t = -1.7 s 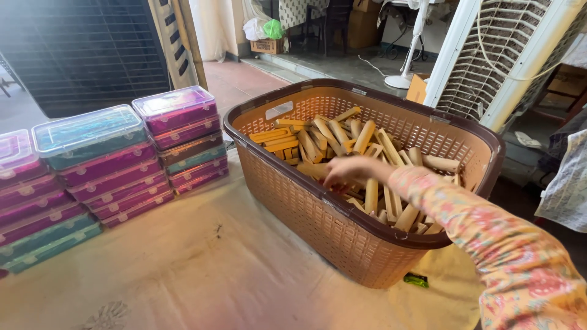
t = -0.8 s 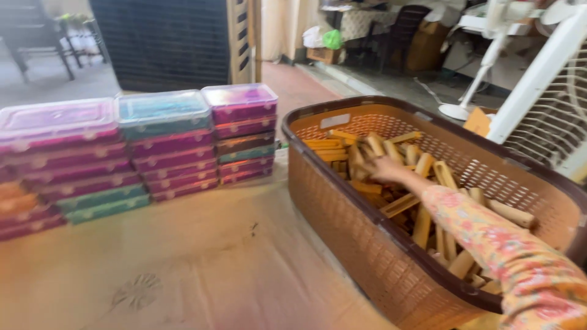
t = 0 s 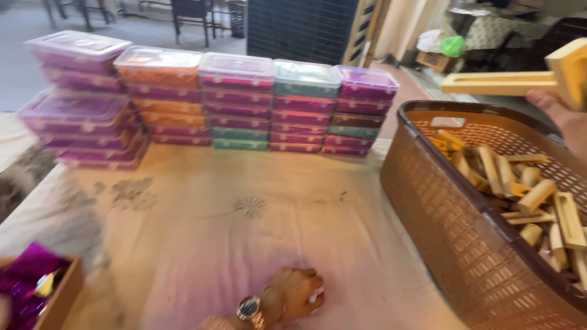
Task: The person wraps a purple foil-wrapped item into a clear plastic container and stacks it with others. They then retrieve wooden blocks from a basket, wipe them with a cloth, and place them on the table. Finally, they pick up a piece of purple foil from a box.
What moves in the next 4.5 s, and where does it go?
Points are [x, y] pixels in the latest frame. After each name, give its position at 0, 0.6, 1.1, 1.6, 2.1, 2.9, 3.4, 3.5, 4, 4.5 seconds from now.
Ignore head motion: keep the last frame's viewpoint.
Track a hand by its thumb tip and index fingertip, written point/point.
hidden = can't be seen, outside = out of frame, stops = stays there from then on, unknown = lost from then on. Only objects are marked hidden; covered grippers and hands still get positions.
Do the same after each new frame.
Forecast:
slotted wooden block: [503, 83] [303, 273] [299, 281] [299, 281] [300, 280] [293, 286] stops
slotted wooden block: [571, 73] [322, 312] [261, 302] [271, 322] stops
small pale pink cloth: [316, 293] [276, 288] [230, 282] [264, 258] [320, 255] [289, 282] [282, 284] [265, 300] [269, 300] [266, 309]
left hand: [321, 298]/[315, 293] outside/[304, 322] [247, 275]/[245, 283] [253, 272]/[254, 258] [263, 300]/[268, 277] [268, 309]/[259, 277] stops
right hand: [530, 99]/[536, 98] [330, 283]/[339, 262] [281, 257]/[288, 230] [283, 255]/[281, 241] [331, 261]/[325, 251] [295, 298]/[291, 282] [294, 299]/[284, 287] [279, 313]/[267, 297] [282, 311]/[271, 297] [282, 310]/[272, 297]

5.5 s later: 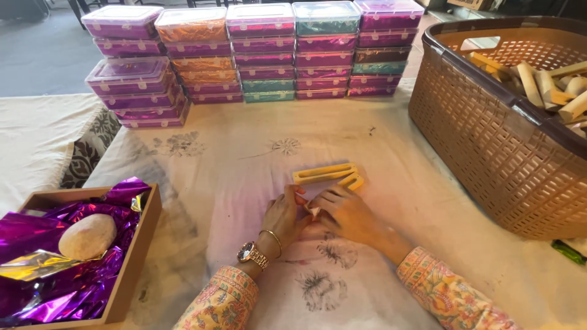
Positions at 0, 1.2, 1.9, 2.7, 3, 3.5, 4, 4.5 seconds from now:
small pale pink cloth: [314, 209] [339, 192] [331, 190] [328, 194] [317, 207] [328, 201] [327, 193] [337, 192]
right hand: [324, 215]/[317, 205] [339, 204]/[333, 196] [339, 199]/[330, 190] [333, 209]/[322, 197] [332, 213]/[323, 203] [338, 207]/[329, 199] [340, 201]/[330, 190] [342, 201]/[334, 191]

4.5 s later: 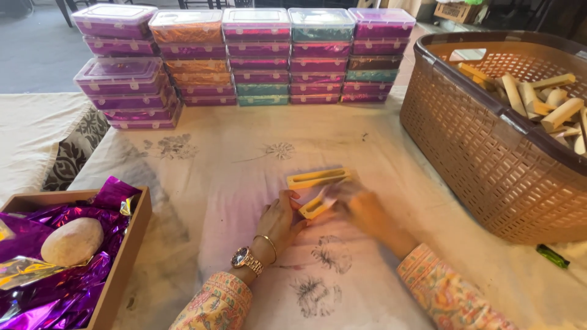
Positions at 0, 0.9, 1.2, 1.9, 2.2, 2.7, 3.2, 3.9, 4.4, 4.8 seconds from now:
small pale pink cloth: [330, 194] [340, 191] [301, 215] [329, 198] [306, 210] [300, 216] [308, 209] [323, 198] [304, 213] [338, 191]
right hand: [335, 203]/[327, 193] [341, 202]/[334, 193] [312, 224]/[302, 211] [329, 208]/[324, 201] [314, 221]/[309, 208] [314, 217]/[305, 209] [324, 215]/[314, 206] [326, 211]/[316, 203] [318, 218]/[303, 209] [346, 197]/[335, 185]

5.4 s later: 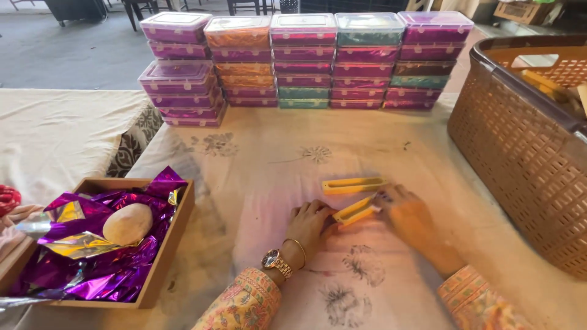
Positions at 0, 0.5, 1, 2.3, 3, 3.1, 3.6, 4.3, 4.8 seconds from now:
slotted wooden block: [359, 211] [362, 211] [358, 210] [360, 209] [364, 204] [358, 208] [362, 208] [366, 222] [360, 210]
small pale pink cloth: [378, 202] [387, 200] [380, 199] [365, 207] [340, 223] [355, 210] [352, 215] [366, 210] [371, 203]
left hand: [335, 227]/[332, 214] [336, 227]/[336, 215] [331, 223]/[329, 202] [336, 226]/[336, 200] [335, 226]/[333, 200] [335, 226]/[333, 200] [335, 226]/[333, 200] [349, 244]/[345, 204] [339, 228]/[330, 204]
right hand: [379, 215]/[371, 203] [388, 210]/[380, 201] [382, 213]/[374, 198] [374, 218]/[364, 205] [356, 229]/[342, 218] [362, 223]/[352, 210] [360, 226]/[349, 215] [373, 219]/[365, 210] [375, 216]/[368, 203]

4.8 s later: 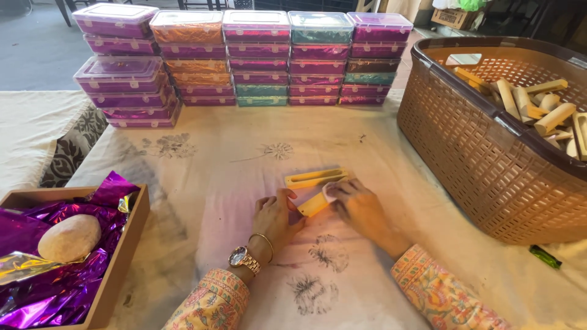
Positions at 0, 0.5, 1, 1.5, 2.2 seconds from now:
small pale pink cloth: [331, 192] [338, 184] [341, 183] [333, 186] [326, 192]

